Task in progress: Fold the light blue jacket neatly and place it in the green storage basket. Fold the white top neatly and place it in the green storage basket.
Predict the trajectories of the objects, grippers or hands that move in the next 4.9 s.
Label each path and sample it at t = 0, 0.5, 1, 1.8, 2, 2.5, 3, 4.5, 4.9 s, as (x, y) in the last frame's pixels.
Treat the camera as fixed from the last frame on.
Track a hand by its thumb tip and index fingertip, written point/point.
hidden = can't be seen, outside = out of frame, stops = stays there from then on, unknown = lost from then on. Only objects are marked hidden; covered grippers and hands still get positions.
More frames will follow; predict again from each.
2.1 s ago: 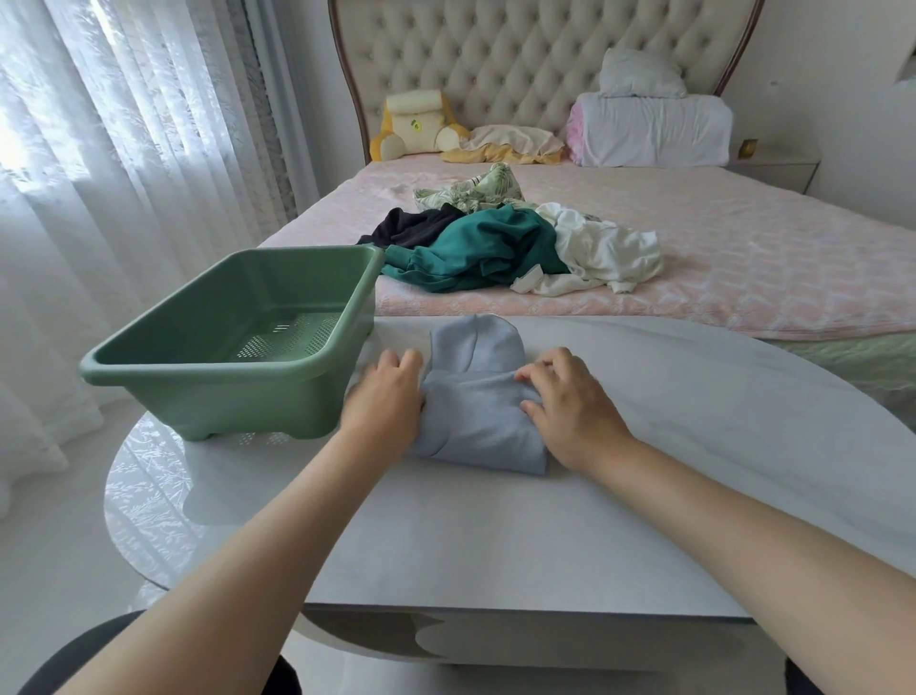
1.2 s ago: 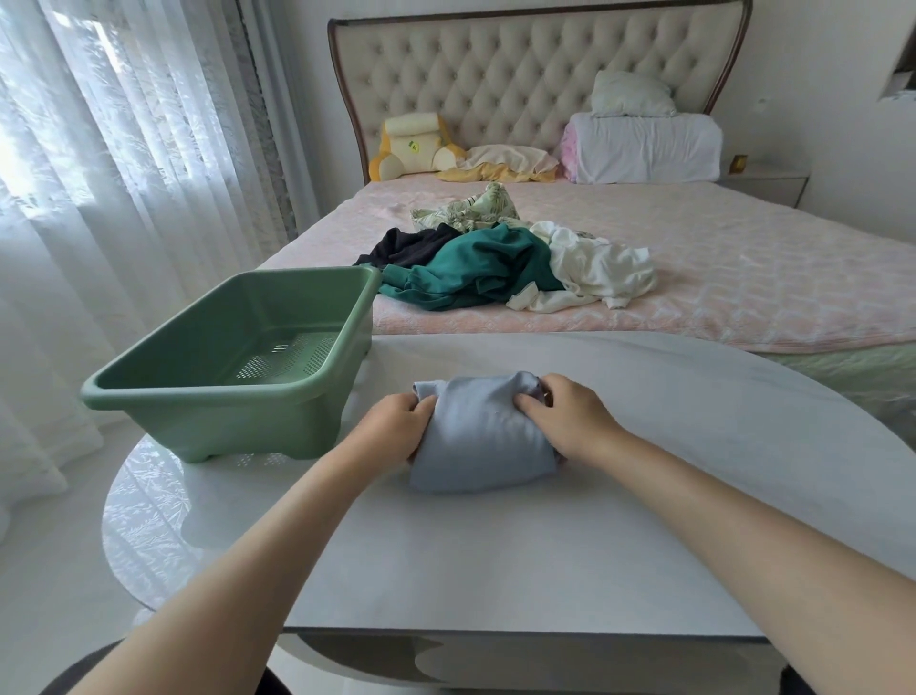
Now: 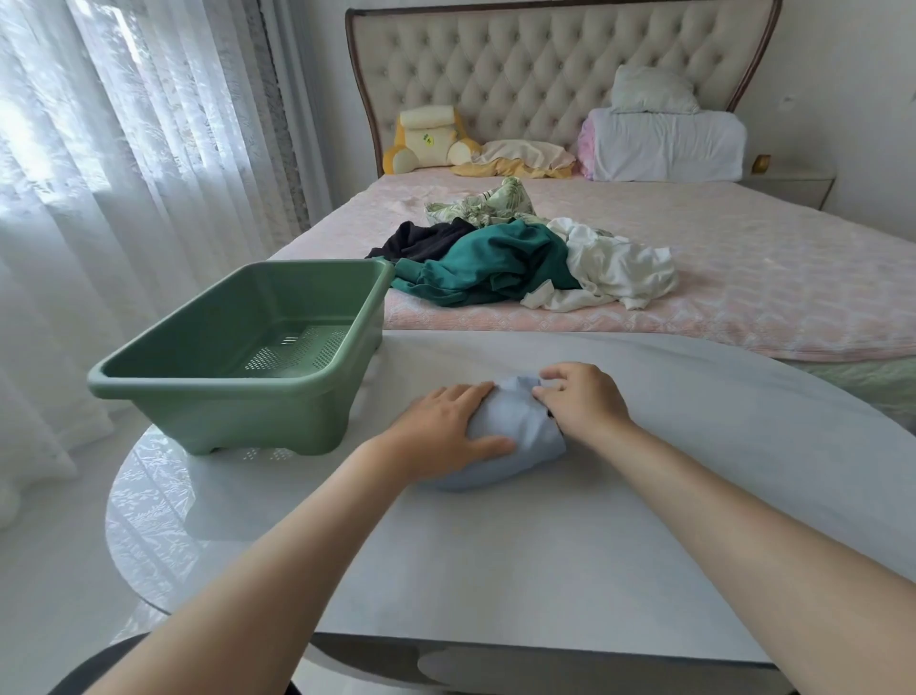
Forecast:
light blue jacket: (501, 433) (485, 443) (482, 465) (477, 420) (472, 426) (400, 320) (247, 287) (228, 377) (225, 376)
left hand: (508, 439)/(491, 379) (498, 499)/(476, 409) (478, 447)/(457, 413) (474, 454)/(465, 397) (472, 458)/(466, 402) (373, 343)/(389, 290) (221, 302)/(240, 271) (183, 321)/(187, 291) (207, 327)/(202, 289)
right hand: (543, 391)/(539, 387) (474, 459)/(474, 388) (530, 469)/(456, 398) (486, 444)/(481, 395) (493, 442)/(476, 394) (409, 333)/(404, 285) (300, 286)/(250, 268) (201, 395)/(229, 350) (177, 387)/(201, 351)

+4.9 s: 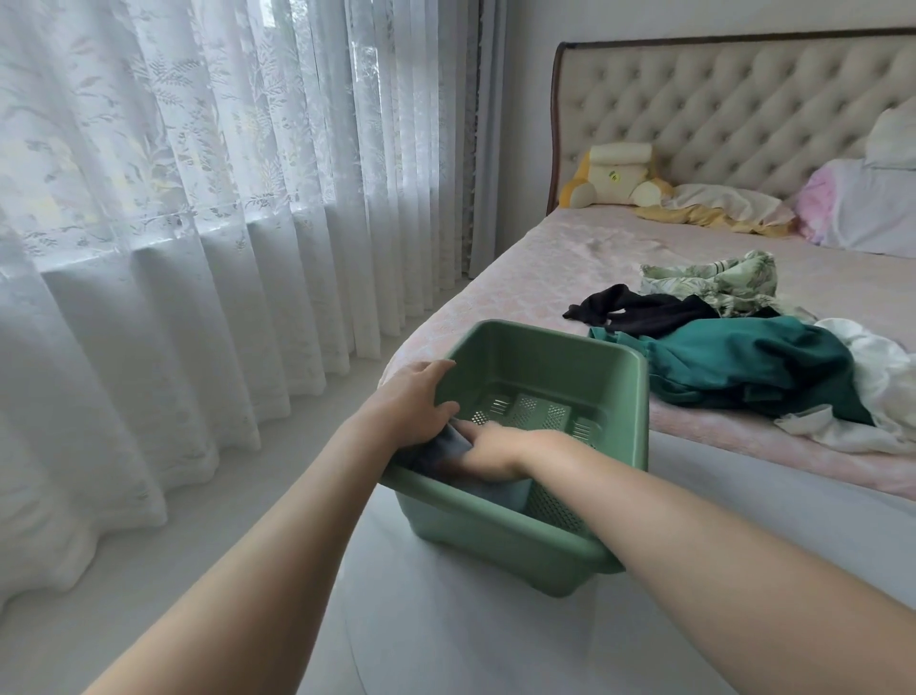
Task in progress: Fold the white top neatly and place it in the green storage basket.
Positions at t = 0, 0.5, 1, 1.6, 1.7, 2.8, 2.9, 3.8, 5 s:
light blue jacket: (465, 461) (502, 461) stops
white top: (870, 387) (870, 387) (870, 387) (915, 399) outside (860, 583) (835, 615) (768, 645) (760, 669)
left hand: (454, 401)/(452, 355) (615, 327)/(615, 306) (798, 346)/(803, 320) (860, 401)/(878, 348) (879, 413)/(911, 349) outside/(830, 642) outside/(834, 671) (875, 548)/(891, 542) (912, 591)/(813, 566)
right hand: (425, 468)/(435, 417) (621, 338)/(617, 349) (862, 396)/(851, 353) (904, 406)/outside outside outside outside outside outside/(897, 560)

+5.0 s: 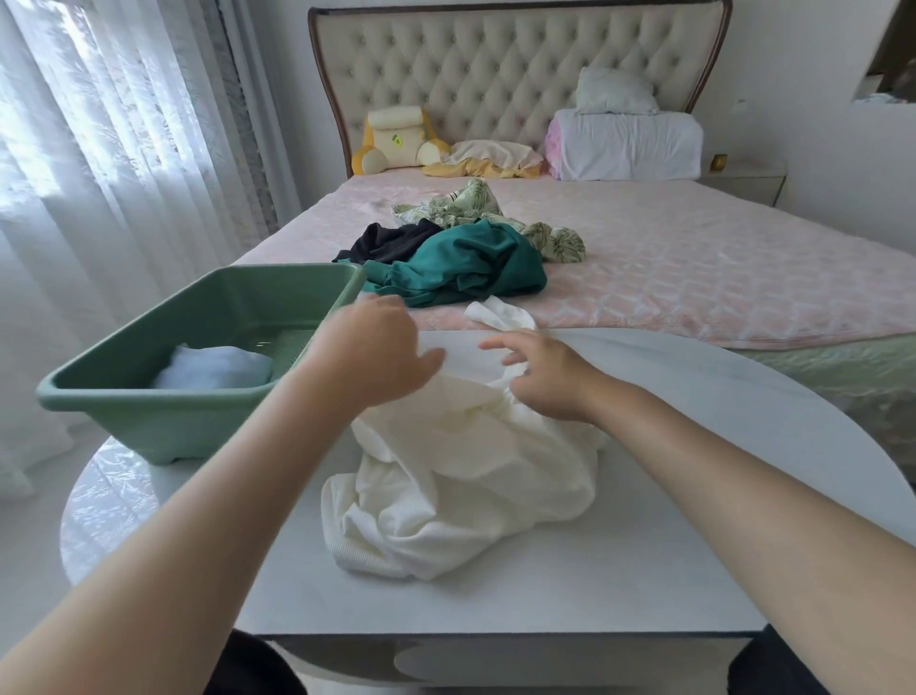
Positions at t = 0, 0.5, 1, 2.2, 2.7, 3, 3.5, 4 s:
white top: (458, 461) (456, 422) (458, 409) (465, 435) (448, 443) (456, 405) (459, 435) (469, 396)
left hand: (447, 343)/(407, 353) (346, 312)/(356, 291) (436, 459)/(458, 393) (396, 366)/(406, 343) (404, 366)/(429, 349) (376, 316)/(378, 274) (422, 418)/(397, 425) (454, 318)/(439, 294)
right hand: (520, 382)/(480, 342) (577, 363)/(558, 361) (536, 404)/(522, 416) (559, 360)/(552, 331) (475, 440)/(477, 439) (572, 310)/(575, 335) (477, 420)/(461, 410) (516, 311)/(522, 341)

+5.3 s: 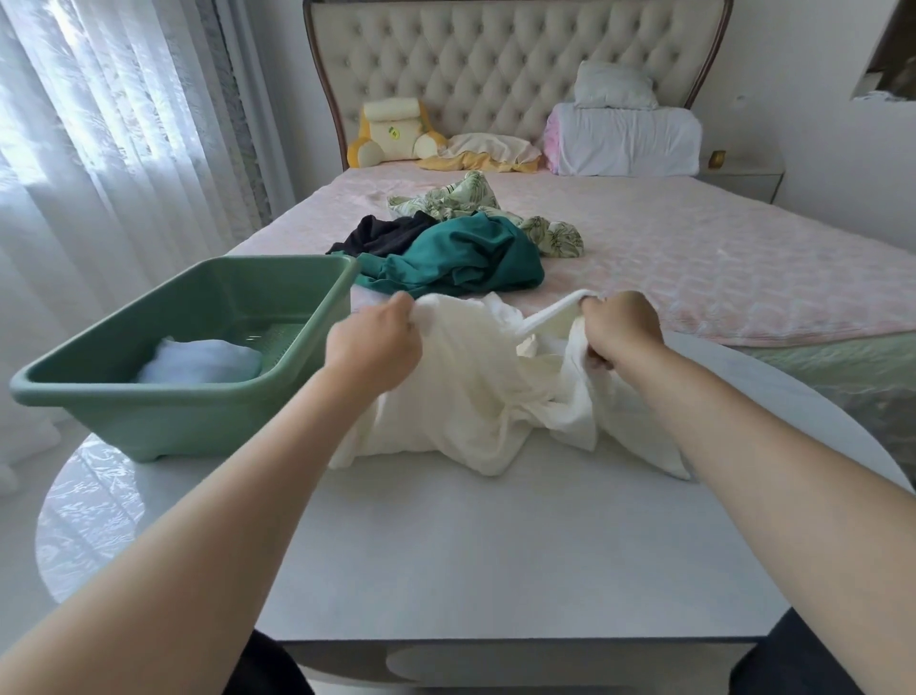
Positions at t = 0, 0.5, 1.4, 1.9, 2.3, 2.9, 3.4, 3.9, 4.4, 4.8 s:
white top: (479, 380) (471, 380) (473, 420) (494, 469) (489, 468) (481, 457) (505, 450) (503, 447) (498, 452) (488, 453)
left hand: (401, 316)/(401, 320) (487, 398)/(485, 363) (508, 430)/(492, 368) (460, 400)/(455, 401) (430, 404)/(447, 403) (427, 376)/(451, 356) (402, 412)/(410, 411) (406, 383)/(397, 385) (337, 423)/(371, 448) (365, 499)/(368, 447)
right hand: (593, 298)/(594, 329) (537, 354)/(517, 325) (532, 386)/(527, 382) (593, 395)/(571, 374) (582, 400)/(556, 409) (486, 433)/(450, 376) (534, 394)/(535, 396) (486, 416)/(511, 414) (472, 431)/(445, 380) (453, 431)/(414, 379)

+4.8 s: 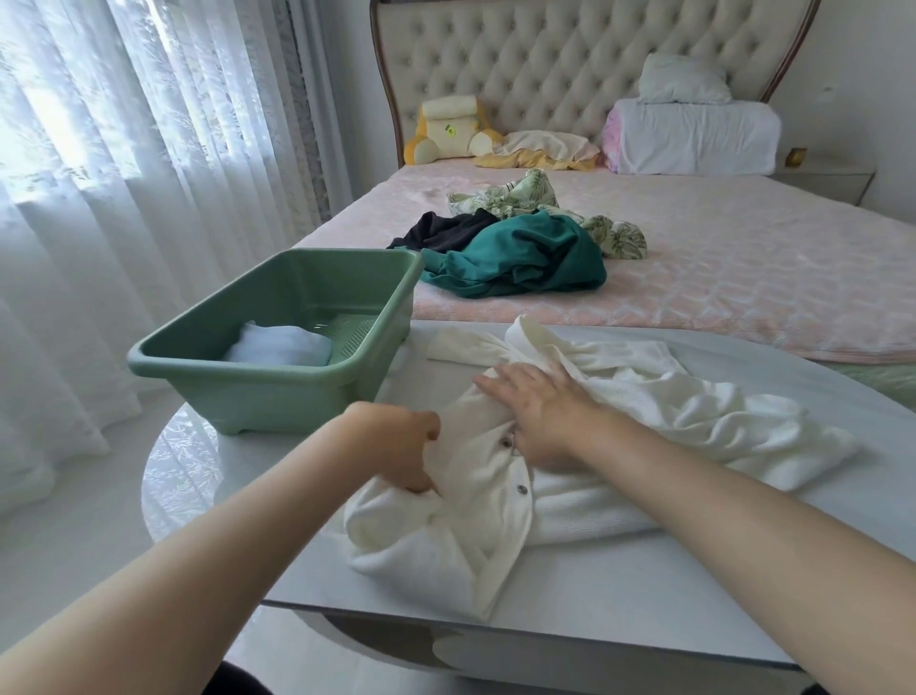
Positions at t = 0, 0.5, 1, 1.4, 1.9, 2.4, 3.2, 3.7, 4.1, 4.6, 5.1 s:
white top: (551, 451) (599, 451) (603, 488) (596, 484) (593, 478) (623, 461) (598, 467) (594, 463) (596, 452) (604, 456) (623, 462)
left hand: (431, 486)/(433, 436) (574, 461)/(561, 419) (490, 399)/(511, 372) (589, 437)/(571, 397) (538, 325)/(547, 339) (500, 390)/(476, 384) (572, 426)/(580, 423) (513, 389)/(525, 356) (499, 309)/(504, 264) (535, 404)/(554, 400) (571, 368)/(573, 366)
right hand: (515, 427)/(478, 373) (573, 399)/(613, 416) (607, 410)/(610, 432) (613, 423)/(608, 375) (546, 366)/(572, 383) (654, 351)/(646, 313) (580, 350)/(531, 333) (566, 372)/(565, 376) (604, 334)/(603, 339) (540, 398)/(543, 400) (587, 320)/(579, 326)

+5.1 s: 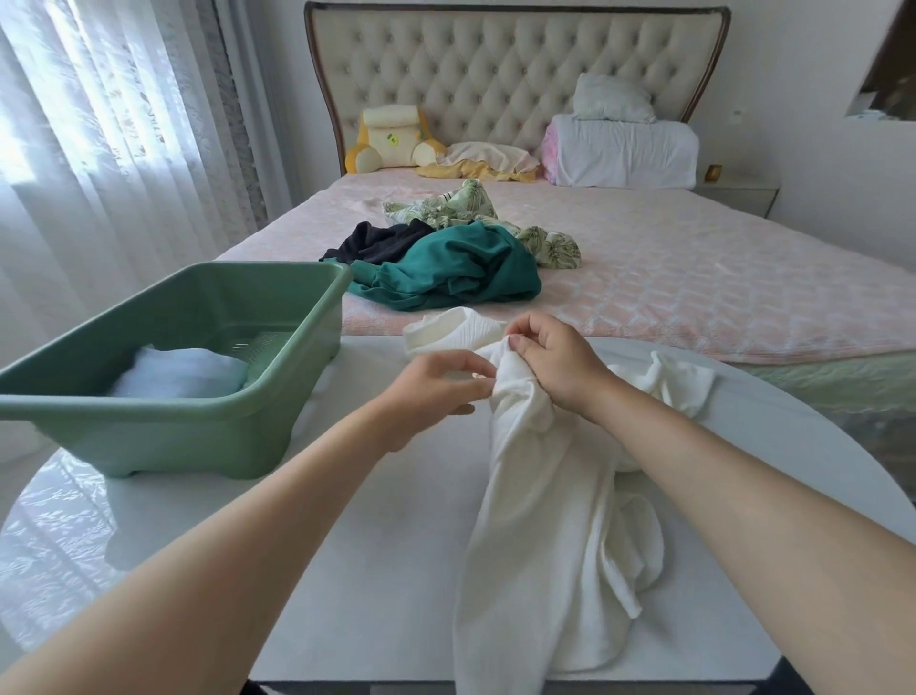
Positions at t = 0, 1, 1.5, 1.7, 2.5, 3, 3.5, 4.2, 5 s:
white top: (551, 480) (477, 454) (479, 409) (482, 433) (486, 460) (482, 429) (485, 414) (486, 400) (461, 408)
left hand: (495, 386)/(498, 383) (437, 325)/(443, 318) (344, 319)/(384, 309) (378, 369)/(432, 364) (451, 390)/(443, 361) (409, 308)/(425, 311) (454, 354)/(458, 358) (473, 421)/(468, 417) (368, 311)/(364, 309)
right hand: (511, 335)/(503, 341) (509, 352)/(512, 328) (529, 366)/(511, 332) (515, 392)/(512, 380) (500, 407)/(487, 408) (537, 317)/(515, 308) (504, 352)/(504, 326) (534, 411)/(510, 422) (518, 447)/(509, 408)

